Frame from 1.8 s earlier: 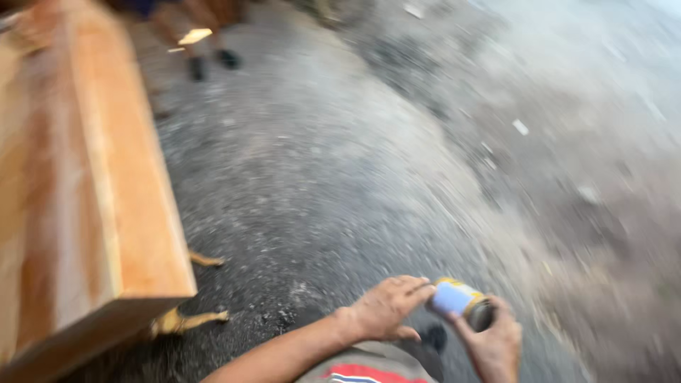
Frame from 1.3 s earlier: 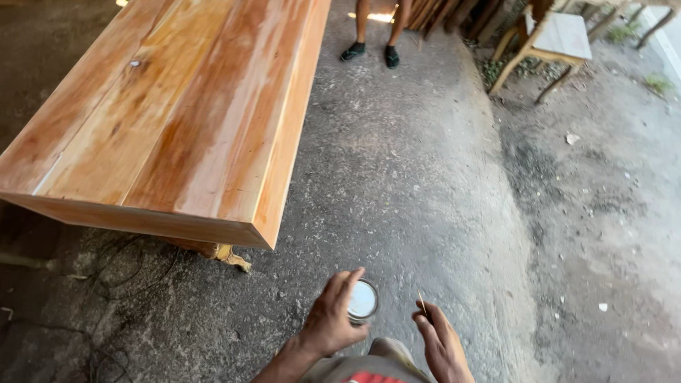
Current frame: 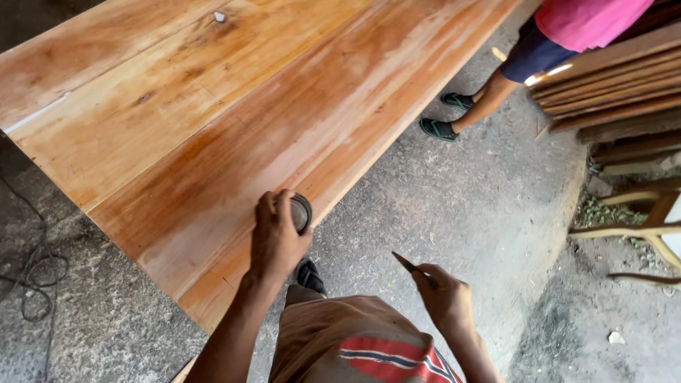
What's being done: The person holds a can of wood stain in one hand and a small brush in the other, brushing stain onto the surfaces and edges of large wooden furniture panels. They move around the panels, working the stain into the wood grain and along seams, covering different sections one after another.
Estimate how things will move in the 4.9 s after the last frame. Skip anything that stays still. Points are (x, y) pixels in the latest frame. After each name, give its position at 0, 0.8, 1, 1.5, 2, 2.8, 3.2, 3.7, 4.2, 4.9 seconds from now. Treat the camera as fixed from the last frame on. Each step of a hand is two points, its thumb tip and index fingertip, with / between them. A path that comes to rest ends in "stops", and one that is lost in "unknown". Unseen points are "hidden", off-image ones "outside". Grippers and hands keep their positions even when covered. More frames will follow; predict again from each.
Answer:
small yellow-labelled can of wood stain: (295, 214) (300, 209) (302, 212) (308, 202) (349, 154) (390, 130) (383, 140) (379, 148) stops
small dark-handled brush: (411, 267) (311, 206) (319, 201) (336, 189) (421, 135) (431, 109) (395, 98) (393, 98) (395, 99) (392, 94)
left hand: (310, 229)/(290, 191) (309, 234)/(279, 217) (320, 238)/(281, 203) (322, 220)/(289, 187) (366, 163)/(333, 139) (406, 144)/(376, 118) (398, 152)/(367, 131) (398, 160)/(361, 140) (397, 161)/(361, 140) (397, 154)/(362, 138)
right hand: (418, 274)/(420, 268) (322, 213)/(318, 208) (314, 219)/(310, 213) (357, 186)/(353, 187) (432, 140)/(426, 138) (442, 109)/(435, 107) (408, 99)/(399, 94) (406, 100)/(390, 97) (407, 100)/(393, 96) (405, 92)/(397, 91)

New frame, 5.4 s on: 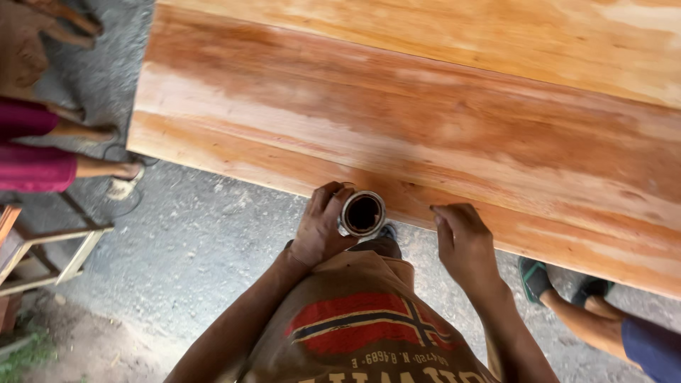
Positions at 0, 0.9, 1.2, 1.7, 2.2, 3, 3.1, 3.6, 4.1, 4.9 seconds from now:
small yellow-labelled can of wood stain: (362, 213) (224, 224) (173, 234) (158, 230) (158, 229) (152, 231) (153, 230) (144, 238) (137, 241) (137, 241)
small dark-handled brush: (435, 211) (293, 219) (324, 169) (301, 142) (302, 142) (306, 143) (285, 155) (224, 164) (227, 163) (230, 169)
left hand: (360, 234)/(350, 185) (238, 243)/(205, 207) (194, 248)/(154, 223) (183, 241)/(134, 220) (181, 243)/(134, 218) (175, 243)/(127, 222) (174, 242)/(127, 222) (167, 249)/(117, 231) (160, 251)/(111, 236) (159, 251)/(109, 238)
right hand: (441, 219)/(435, 209) (299, 223)/(295, 216) (328, 178)/(329, 168) (316, 154)/(302, 142) (315, 151)/(299, 140) (319, 152)/(308, 143) (300, 160)/(287, 151) (241, 172)/(225, 161) (245, 171)/(227, 160) (245, 170)/(231, 162)

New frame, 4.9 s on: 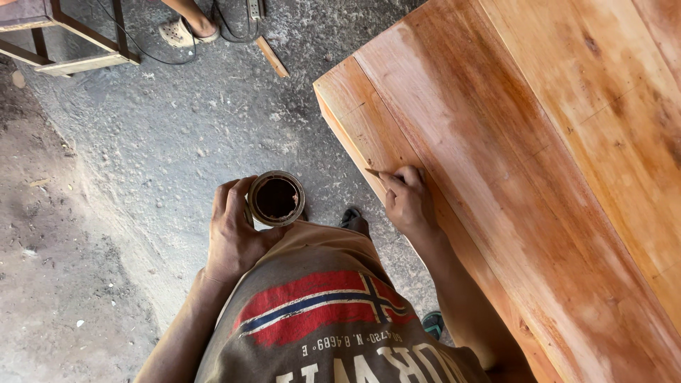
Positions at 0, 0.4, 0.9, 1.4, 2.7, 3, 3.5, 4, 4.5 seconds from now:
small yellow-labelled can of wood stain: (276, 199) (276, 195) (275, 191) (263, 186) (265, 190) (254, 159) (183, 110) (175, 34) outside
small dark-handled brush: (378, 174) (382, 167) (379, 171) (379, 168) (372, 173) (308, 158) (288, 89) (268, 24) outside
left hand: (287, 223)/(253, 176) (288, 222)/(253, 173) (287, 215)/(253, 169) (277, 212)/(241, 166) (275, 216)/(242, 167) (260, 183)/(235, 135) (185, 133)/(171, 76) (171, 63)/(170, 2) outside
right hand: (389, 187)/(385, 171) (392, 181)/(387, 166) (391, 184)/(382, 173) (395, 183)/(387, 167) (386, 186)/(380, 171) (326, 168)/(317, 152) (208, 123)/(204, 108) (191, 61)/(191, 59) outside

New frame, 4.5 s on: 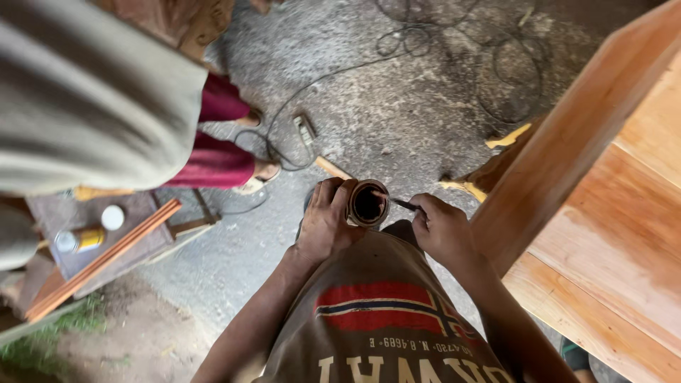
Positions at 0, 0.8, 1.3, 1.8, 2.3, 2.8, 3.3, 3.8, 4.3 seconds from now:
small yellow-labelled can of wood stain: (367, 203) (434, 121) (518, 134) (606, 171) (617, 175) stops
small dark-handled brush: (401, 203) (452, 138) (515, 260) (492, 270) (485, 262) (480, 261) (484, 265) (482, 269) (489, 258)
left hand: (363, 225)/(353, 179) (414, 140)/(442, 90) (492, 151)/(548, 105) (567, 179)/(646, 161) (575, 179)/(662, 173) (581, 181)/(658, 180) stops
right hand: (415, 212)/(412, 200) (460, 157)/(461, 146) (508, 265)/(512, 263) (478, 276)/(486, 277) (467, 258)/(479, 265) (460, 255)/(478, 263) (463, 260)/(483, 267) (466, 263)/(478, 269) (473, 251)/(487, 259)

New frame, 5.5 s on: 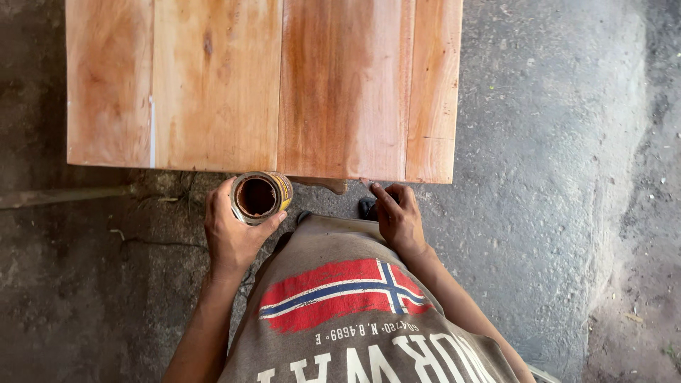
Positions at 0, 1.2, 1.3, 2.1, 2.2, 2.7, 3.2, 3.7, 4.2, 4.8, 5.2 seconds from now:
small yellow-labelled can of wood stain: (261, 196) (225, 256) (209, 262) (140, 259) (140, 258) (133, 256) (136, 256) stops
small dark-handled brush: (368, 184) (349, 185) (337, 186) (231, 169) (221, 165) (215, 163) (223, 167) (218, 164) (219, 163) (228, 165) (229, 163)
left hand: (282, 213)/(236, 180) (251, 259)/(195, 253) (234, 263)/(180, 260) (164, 267)/(112, 254) (164, 266)/(113, 253) (158, 262)/(105, 252) (161, 263)/(110, 251) stops
right hand: (380, 203)/(373, 186) (364, 185)/(356, 180) (350, 186)/(344, 182) (245, 175)/(238, 169) (238, 172)/(226, 165) (241, 162)/(220, 159) (239, 163)/(220, 163) (232, 161)/(213, 161) (232, 159)/(217, 158) (249, 166)/(229, 165) (242, 161)/(230, 165)

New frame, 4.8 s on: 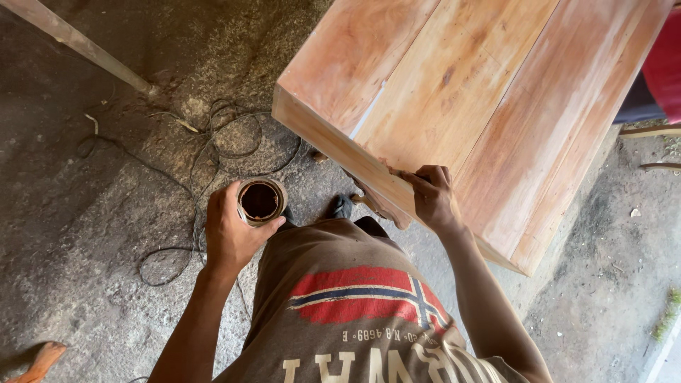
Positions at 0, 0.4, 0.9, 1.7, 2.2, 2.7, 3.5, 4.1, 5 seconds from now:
small yellow-labelled can of wood stain: (262, 201) (258, 203) (262, 206) (261, 206) (237, 213) (234, 200) (301, 131) (290, 134) (269, 151)
small dark-handled brush: (396, 171) (397, 170) (431, 187) (369, 151) (365, 145) (390, 129) (464, 89) (444, 97) (459, 12)
left hand: (280, 219)/(239, 180) (277, 222)/(235, 183) (280, 224)/(238, 187) (281, 223)/(240, 185) (260, 227)/(213, 196) (259, 215)/(205, 189) (315, 160)/(277, 104) (306, 160)/(266, 108) (289, 171)/(240, 129)
right hand: (414, 183)/(400, 173) (412, 176)/(397, 172) (443, 195)/(436, 186) (382, 157)/(371, 147) (385, 156)/(368, 146) (402, 136)/(396, 128) (473, 103)/(468, 92) (461, 104)/(455, 94) (457, 9)/outside

